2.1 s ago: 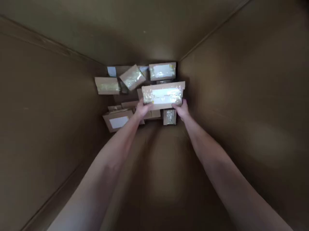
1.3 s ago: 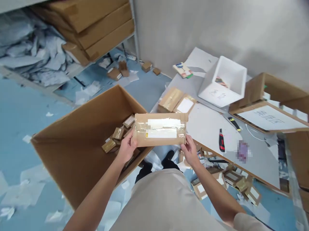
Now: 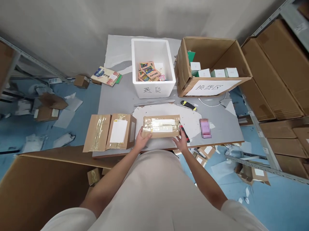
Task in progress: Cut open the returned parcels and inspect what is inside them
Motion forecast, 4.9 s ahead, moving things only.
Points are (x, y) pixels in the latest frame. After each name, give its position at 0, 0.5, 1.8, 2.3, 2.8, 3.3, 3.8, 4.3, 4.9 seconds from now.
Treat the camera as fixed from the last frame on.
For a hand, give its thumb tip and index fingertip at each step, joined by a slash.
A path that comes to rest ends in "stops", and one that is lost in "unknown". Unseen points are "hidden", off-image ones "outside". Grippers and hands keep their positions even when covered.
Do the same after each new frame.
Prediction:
left hand: (151, 135)/(143, 127) (151, 138)/(147, 133) (150, 139)/(149, 134) (147, 125)/(146, 132) (142, 131)/(145, 129) (148, 136)/(148, 133) (147, 124)/(146, 131) (146, 138)/(144, 133) (146, 134)/(146, 135)
right hand: (172, 138)/(179, 127) (172, 136)/(172, 128) (175, 136)/(175, 129) (177, 122)/(177, 128) (182, 126)/(178, 126) (176, 132)/(176, 128) (175, 122)/(174, 125) unknown

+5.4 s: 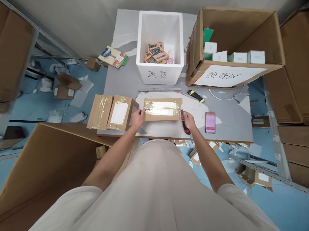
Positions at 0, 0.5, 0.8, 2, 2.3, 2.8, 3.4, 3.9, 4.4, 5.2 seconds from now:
red and black utility knife: (185, 124) (195, 110) (160, 105) (193, 103) (205, 107) (195, 114) (192, 121) (195, 128) (178, 113) (180, 135)
left hand: (145, 109)/(144, 116) (149, 116)/(146, 111) (157, 121)/(159, 116) (155, 120)/(158, 116) (161, 123)/(159, 110) (162, 123)/(159, 101) (163, 123)/(159, 101) (163, 123)/(158, 100) (159, 115)/(153, 106) (161, 94)/(163, 89)
right hand: (183, 113)/(181, 114) (192, 115)/(194, 108) (170, 112)/(161, 105) (206, 112)/(189, 109) (203, 118)/(201, 108) (190, 120)/(189, 111) (193, 127)/(190, 118) (195, 132)/(196, 122) (178, 110)/(179, 110) (178, 131)/(178, 130)

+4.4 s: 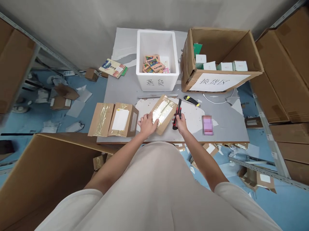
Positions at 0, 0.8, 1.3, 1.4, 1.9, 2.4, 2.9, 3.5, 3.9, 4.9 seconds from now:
red and black utility knife: (177, 115) (181, 134) (182, 112) (179, 107) (189, 116) (184, 113) (185, 116) (189, 128) (189, 127) (179, 123)
left hand: (158, 120)/(153, 112) (159, 100)/(161, 96) (149, 115)/(147, 117) (148, 121)/(146, 123) (160, 126)/(156, 109) (163, 127)/(156, 107) (163, 125)/(156, 107) (162, 126)/(156, 107) (163, 125)/(156, 107) (154, 127)/(158, 123)
right hand: (176, 114)/(177, 114) (178, 134)/(178, 133) (185, 114)/(186, 114) (182, 110)/(184, 110) (187, 124)/(189, 114) (187, 125)/(185, 114) (190, 128)/(186, 118) (192, 135)/(188, 124) (193, 133)/(193, 121) (172, 114)/(173, 104)

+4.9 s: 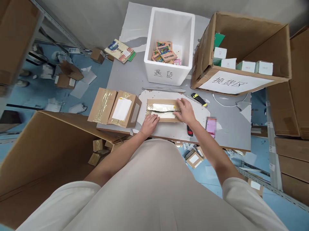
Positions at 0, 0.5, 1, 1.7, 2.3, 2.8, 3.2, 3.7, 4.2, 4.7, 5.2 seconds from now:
long taped cardboard parcel: (164, 110) (166, 110) (167, 109) (165, 109) (166, 111) (167, 111) (166, 111) (167, 109) (168, 107) (167, 104) (166, 101)
green and white product box: hidden (165, 110) (165, 110) (165, 110) (165, 110) (165, 110) (165, 110) (165, 110) (166, 109) (165, 106) (165, 100)
left hand: (156, 122)/(160, 119) (155, 123)/(160, 120) (156, 126)/(157, 108) (148, 120)/(153, 100) (160, 116)/(163, 112) (159, 115)/(158, 108) (156, 126)/(148, 105) (155, 126)/(149, 102) (156, 123)/(149, 102) unknown
right hand: (177, 112)/(179, 101) (171, 96)/(172, 97) (178, 106)/(174, 102) (177, 123)/(173, 124) (173, 117)/(171, 115) (180, 115)/(179, 108) (183, 120)/(186, 109) (178, 117)/(176, 106) (154, 116)/(151, 107) (167, 114)/(170, 107) (165, 106)/(163, 96)

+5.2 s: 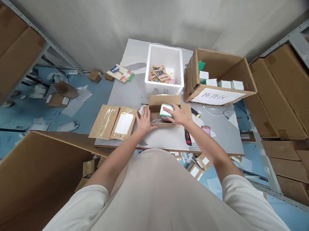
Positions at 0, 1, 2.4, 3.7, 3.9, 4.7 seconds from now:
green and white product box: (167, 112) (171, 137) (163, 135) (164, 133) (164, 133) (163, 137)
left hand: (157, 126)/(149, 109) (170, 144)/(171, 129) (162, 143)/(161, 127) (162, 136)/(163, 128) (159, 135)/(163, 127) (163, 144)/(165, 130)
right hand: (165, 117)/(163, 109) (169, 145)/(175, 129) (164, 141)/(161, 133) (163, 134)/(167, 127) (162, 135)/(166, 126) (165, 142)/(163, 139)

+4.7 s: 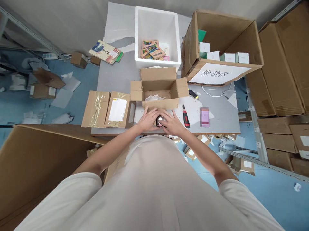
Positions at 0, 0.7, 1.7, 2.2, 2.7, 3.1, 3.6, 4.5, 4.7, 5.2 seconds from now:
green and white product box: (160, 121) (158, 122) (167, 121) (167, 121) (167, 121) (167, 121) (167, 121) (159, 124) (161, 125) (163, 124)
pink thermos bottle: (160, 121) (159, 121) (177, 93) (183, 94) (184, 94) (182, 93) (170, 100) (176, 117) (176, 119) (172, 121)
left hand: (160, 129)/(162, 114) (161, 127)/(161, 115) (170, 117)/(162, 110) (173, 116)/(172, 110) (172, 115)/(177, 110) (175, 115)/(165, 106) (151, 117)/(163, 114) (167, 134)/(163, 114) (170, 130)/(165, 114) (168, 131)/(164, 117)
right hand: (163, 127)/(160, 123) (162, 124)/(158, 122) (195, 76)/(190, 67) (196, 78)/(192, 68) unknown

